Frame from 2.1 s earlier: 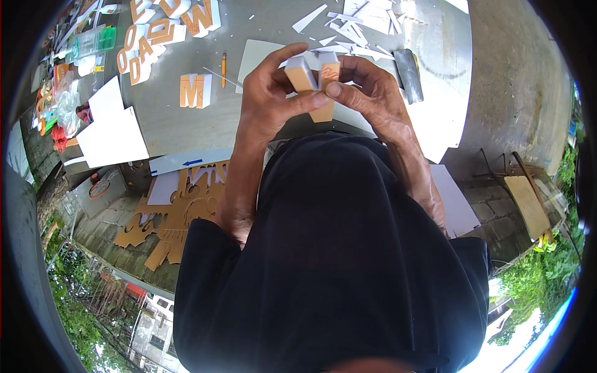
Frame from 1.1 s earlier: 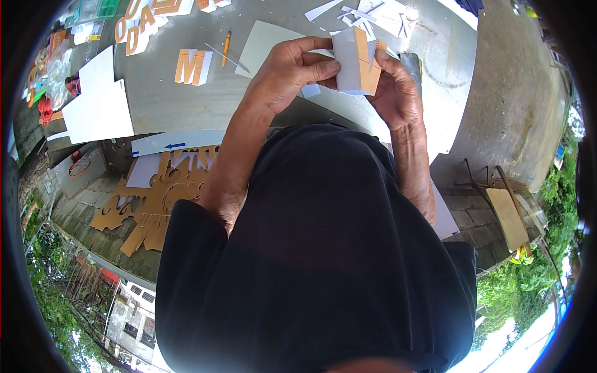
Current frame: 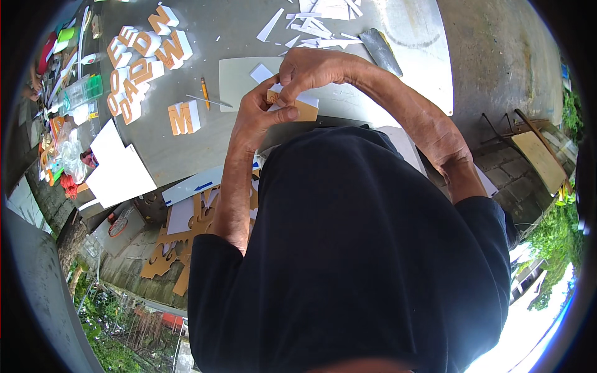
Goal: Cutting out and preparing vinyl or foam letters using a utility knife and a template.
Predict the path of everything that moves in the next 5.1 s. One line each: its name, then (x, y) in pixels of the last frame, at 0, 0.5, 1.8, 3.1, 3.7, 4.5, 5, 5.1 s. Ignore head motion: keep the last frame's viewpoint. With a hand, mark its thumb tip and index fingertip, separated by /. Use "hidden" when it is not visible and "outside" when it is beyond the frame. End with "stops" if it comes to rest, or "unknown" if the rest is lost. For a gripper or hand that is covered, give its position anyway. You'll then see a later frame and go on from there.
orange-faced 3D letter V with white sides: (297, 104) (280, 104) (267, 108) (285, 99) (299, 88) stops
left hand: (298, 113)/(283, 80) (279, 105)/(274, 88) (281, 123)/(255, 88) (299, 108)/(255, 65) (305, 100)/(261, 66) (290, 96)/(262, 75) stops
right hand: (285, 103)/(297, 96) (284, 71)/(291, 72) (301, 98)/(298, 93) (309, 100)/(302, 80) (328, 96)/(318, 77) (319, 102)/(311, 77) stops

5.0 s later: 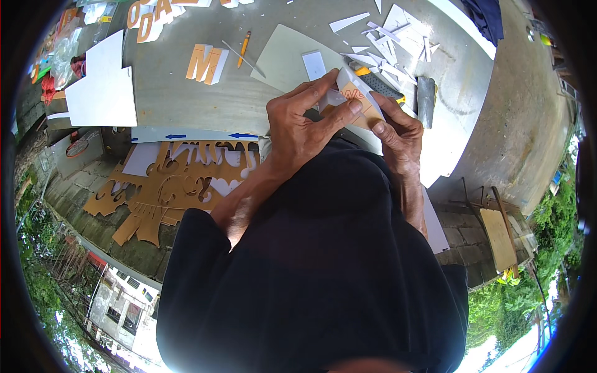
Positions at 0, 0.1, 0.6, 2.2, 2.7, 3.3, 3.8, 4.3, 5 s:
orange-faced 3D letter V with white sides: (357, 100) (357, 100) (362, 102) (337, 101) (330, 100) (335, 109) (336, 114) (286, 83) (270, 87)
yellow and black utility knife: (378, 83) (378, 83) (378, 83) (378, 83) (378, 83) (378, 83) (378, 83) (373, 81) (326, 100)
left hand: (355, 106)/(340, 70) (354, 105)/(339, 70) (358, 124)/(331, 74) (340, 98)/(332, 77) (332, 92)/(324, 72) (331, 111)/(329, 75) (319, 120)/(336, 77) (279, 74)/(280, 67) (267, 79)/(263, 78)
right hand: (371, 128)/(373, 97) (370, 129)/(372, 97) (383, 126)/(379, 98) (355, 116)/(357, 100) (369, 109)/(365, 88) (376, 118)/(368, 106) (378, 129)/(370, 115) (380, 95)/(390, 85) (329, 118)/(337, 112)

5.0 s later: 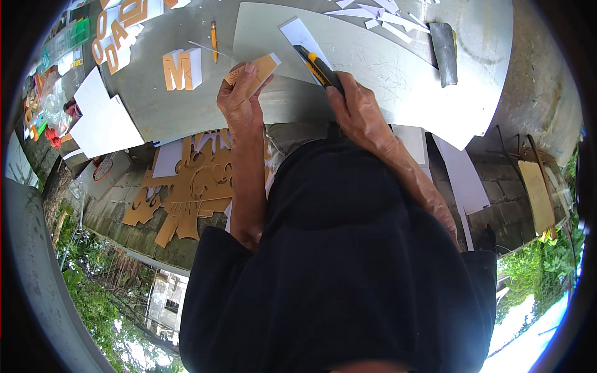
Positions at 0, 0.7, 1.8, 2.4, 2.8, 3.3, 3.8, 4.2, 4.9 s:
orange-faced 3D letter V with white sides: (256, 73) (253, 79) (252, 79) (251, 81) (251, 80) (267, 52) (266, 59) (264, 57) (219, 49)
yellow and black utility knife: (322, 72) (298, 75) (300, 70) (301, 74) (309, 81) (350, 59) (342, 60) (358, 47) (380, 32)
flat white foam letter V: hidden hidden hidden hidden hidden hidden (261, 34) (265, 35) (287, 35)
left hand: (248, 66)/(247, 64) (249, 70)/(246, 68) (250, 69)/(247, 67) (248, 73)/(244, 70) (247, 74)/(244, 69) (268, 47)/(257, 40) (248, 47)/(241, 44) (266, 67)/(250, 40) (278, 38)/(279, 16)
right hand: (330, 92)/(338, 82) (304, 99)/(313, 90) (306, 95)/(317, 88) (309, 101)/(319, 95) (316, 107)/(325, 99) (352, 72)/(348, 69) (347, 63)/(339, 65) (360, 55)/(355, 52) (374, 28)/(374, 27)

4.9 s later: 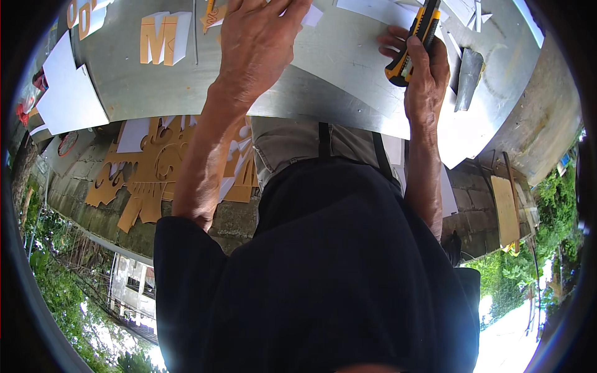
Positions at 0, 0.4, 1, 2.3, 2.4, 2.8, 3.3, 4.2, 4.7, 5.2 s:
orange-faced 3D letter V with white sides: (216, 16) (236, 21) stops
yellow and black utility knife: (417, 42) (427, 43) (375, 50) (368, 44) (368, 44) (368, 45) (367, 44) (347, 45) (347, 47) (346, 42)
flat white foam letter V: (311, 15) (319, 17) (331, 21) (308, 19) (308, 18) (308, 18) (308, 19) (306, 26) stops
left hand: (298, 16)/outside (326, 18)/(336, 0) (330, 33)/(336, 12) (331, 35)/(348, 18) (331, 35)/(348, 18) (330, 36)/(347, 18) (329, 36)/(347, 18) (321, 38)/(332, 19) stops
right hand: (416, 38)/(407, 33) (427, 44)/(422, 35) (367, 66)/(380, 52) (362, 62)/(375, 43) (361, 62)/(374, 43) (361, 62)/(375, 42) (359, 63)/(374, 43) (351, 77)/(366, 45) stops

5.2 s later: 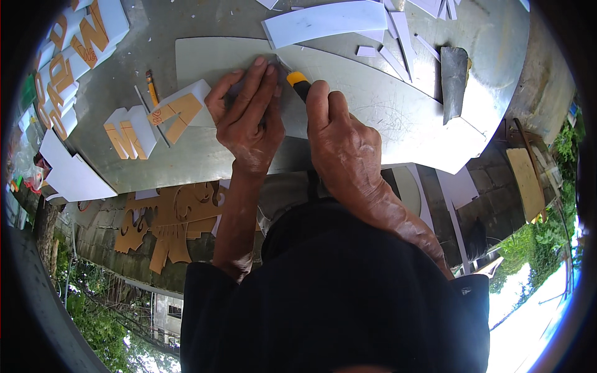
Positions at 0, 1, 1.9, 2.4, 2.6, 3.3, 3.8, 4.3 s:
yellow and black utility knife: (301, 86) (306, 93) (310, 98) (320, 98) (323, 96) (338, 41) (304, 51) (357, 44)
flat white foam letter V: (254, 81) (264, 75) (269, 73) (274, 74) (276, 71) (273, 78) (270, 76) (282, 97)
left hand: (272, 91)/(275, 70) (273, 91)/(274, 72) (274, 88)/(275, 71) (278, 86)/(278, 69) (280, 80)/(279, 65) (264, 120)/(236, 105) (272, 93)/(266, 80) (252, 106)/(272, 89)
right hand: (322, 121)/(324, 88) (326, 126)/(329, 96) (332, 130)/(332, 100) (335, 127)/(338, 99) (336, 126)/(338, 101) (327, 72)/(342, 50) (302, 65)/(300, 39) (343, 67)/(356, 56)

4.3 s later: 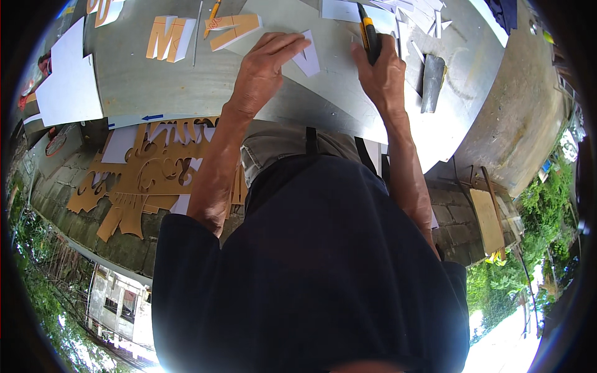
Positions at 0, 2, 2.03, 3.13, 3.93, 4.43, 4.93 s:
yellow and black utility knife: (370, 37) (336, 75) (329, 80) (317, 85) stops
left hand: (277, 59)/(303, 46) (278, 65)/(271, 44) (277, 66)/(271, 44) (297, 72)/(291, 40) (296, 67)/(294, 38) (288, 70)/(293, 37) (288, 71)/(294, 38)
right hand: (356, 50)/(367, 46) (325, 79)/(343, 63) (317, 85)/(333, 69) (311, 98)/(325, 72) stops

